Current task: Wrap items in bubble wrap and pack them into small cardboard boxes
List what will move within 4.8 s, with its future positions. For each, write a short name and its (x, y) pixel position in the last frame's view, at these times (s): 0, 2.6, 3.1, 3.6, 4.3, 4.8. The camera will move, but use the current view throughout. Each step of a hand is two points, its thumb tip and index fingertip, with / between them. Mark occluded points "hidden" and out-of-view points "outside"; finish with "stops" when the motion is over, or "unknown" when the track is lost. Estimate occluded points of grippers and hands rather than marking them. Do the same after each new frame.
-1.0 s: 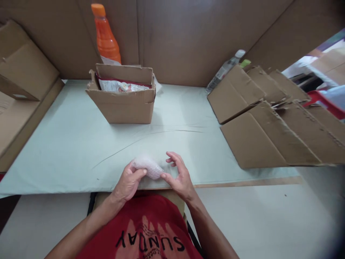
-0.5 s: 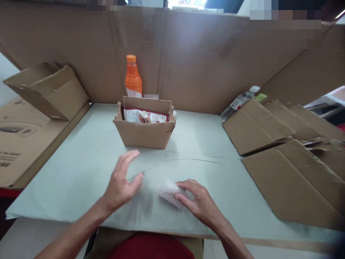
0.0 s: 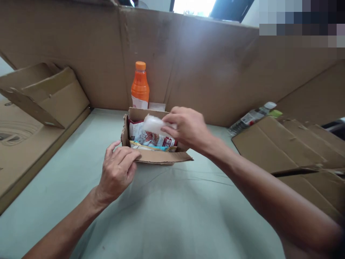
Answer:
cardboard box with white snack packets: (153, 139) hidden hidden (43, 137) stops
cardboard box with red snack packets: (307, 194) (307, 194) (307, 194) (337, 231) (244, 246) (193, 175)
right hand: (164, 129)/(164, 128) (117, 185)/(111, 176) (104, 231)/(105, 215) (324, 224)/outside outside (229, 202)/(214, 189)

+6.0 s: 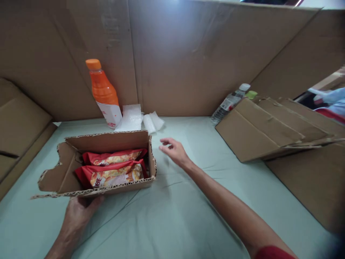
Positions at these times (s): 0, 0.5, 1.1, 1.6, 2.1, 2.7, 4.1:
cardboard box with red snack packets: (108, 167) (112, 163) (109, 153) (111, 149) stops
bubble wrap sheet: (149, 124) (164, 132) (170, 180) (168, 181) (169, 222) (169, 219) (169, 257)
left hand: (103, 193)/(95, 188) (105, 191)/(94, 185) (106, 176)/(92, 167) (94, 216)/(82, 196) outside/(163, 258) outside/(153, 237) outside/(159, 254)
right hand: (159, 147)/(157, 142) (172, 139)/(171, 141) (149, 172)/(146, 151) (173, 195)/(170, 195) (178, 228)/(171, 215) outside/(171, 256) outside

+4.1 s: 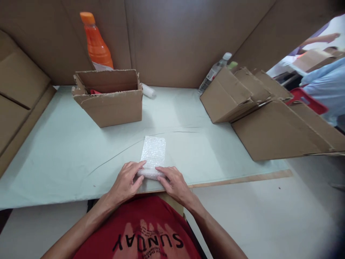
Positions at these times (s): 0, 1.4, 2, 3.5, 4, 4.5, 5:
cardboard box with red snack packets: (111, 99) (111, 99) (116, 105) (138, 116) (111, 144) (64, 114) (45, 84)
bubble wrap sheet: (153, 160) (146, 171) (174, 141) hidden (128, 135) (128, 135) hidden
left hand: (142, 174)/(147, 162) (141, 166)/(136, 149) (101, 119)/(106, 119) (118, 140)/(108, 127) (102, 186)/(93, 175) (81, 152)/(65, 141) (63, 111)/(60, 107)
right hand: (159, 175)/(155, 168) (152, 173)/(150, 167) (177, 143)/(176, 140) (154, 134)/(157, 129) (132, 139)/(135, 129) (83, 131)/(86, 112) (70, 115)/(73, 102)

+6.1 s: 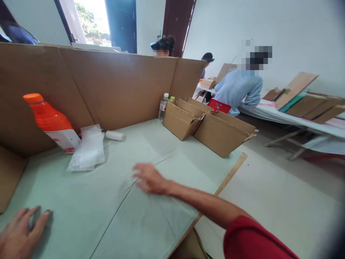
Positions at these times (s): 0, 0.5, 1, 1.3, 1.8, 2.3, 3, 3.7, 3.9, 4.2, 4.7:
cardboard box with white carton: (181, 120) (177, 132) (165, 168) (163, 169) (113, 165) (113, 165) (110, 166) (61, 205) (67, 209) (68, 206) (66, 204)
curled bubble wrap sheet: (115, 135) (115, 135) (115, 135) (115, 135) (115, 135) (118, 134) (154, 159) (155, 151) stops

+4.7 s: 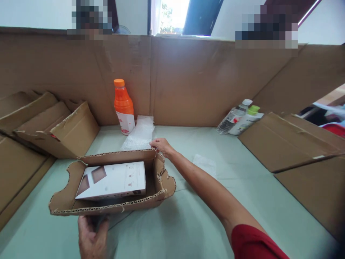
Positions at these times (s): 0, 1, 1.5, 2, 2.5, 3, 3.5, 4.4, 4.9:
cardboard box with white carton: (114, 183) (140, 161) (147, 153) stops
curled bubble wrap sheet: (205, 165) (205, 165) (205, 165) (205, 165) (205, 165) (205, 165) (207, 182) (209, 176) (209, 176)
bubble wrap sheet: (141, 135) (184, 153) (181, 166) (182, 162) (184, 181) (185, 180) (186, 180) (180, 249) (213, 231)
left hand: (108, 212)/(95, 207) (125, 184)/(114, 178) (126, 205)/(114, 189) (140, 239)/(136, 215) (122, 176)/(110, 162) (125, 177)/(113, 163) (180, 206)/(188, 206) outside outside
right hand: (147, 142)/(152, 145) (165, 179)/(163, 169) (186, 179)/(181, 174) (184, 172)/(181, 173) (183, 186)/(181, 170) (203, 181)/(193, 167) (210, 195)/(207, 174) (199, 234)/(194, 201) (223, 212)/(213, 199)

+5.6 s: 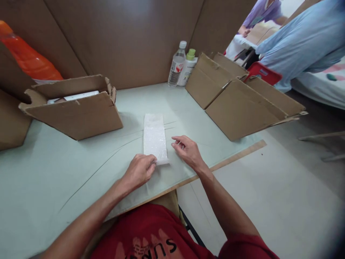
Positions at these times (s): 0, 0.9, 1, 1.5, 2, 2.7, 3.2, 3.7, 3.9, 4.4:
cardboard box with white carton: (74, 108) (74, 108) (74, 108) (74, 108) (74, 108) (74, 108) (74, 108) (74, 108) (81, 107) (57, 142)
curled bubble wrap sheet: (154, 120) (154, 120) (154, 124) (151, 135) (151, 152) (138, 167) (136, 171) (134, 136) (132, 109) (124, 108)
bubble wrap sheet: (155, 145) (155, 143) (155, 146) (151, 146) (151, 160) (137, 170) (134, 172) (123, 135) (111, 105) (103, 107)
left hand: (153, 163)/(156, 164) (145, 168)/(154, 152) (145, 164)/(151, 152) (143, 155)/(146, 146) (139, 169)/(142, 163) (137, 176)/(138, 166) (133, 184)/(137, 176) (56, 122)/(50, 102) (54, 113)/(64, 110) (47, 176)/(57, 169)
right hand: (173, 143)/(170, 138) (163, 155)/(158, 156) (163, 156)/(158, 158) (160, 164)/(153, 158) (156, 168)/(151, 164) (145, 174)/(143, 168) (136, 170)/(137, 162) (127, 134)/(130, 134) (113, 99)/(119, 97) (105, 102)/(108, 101)

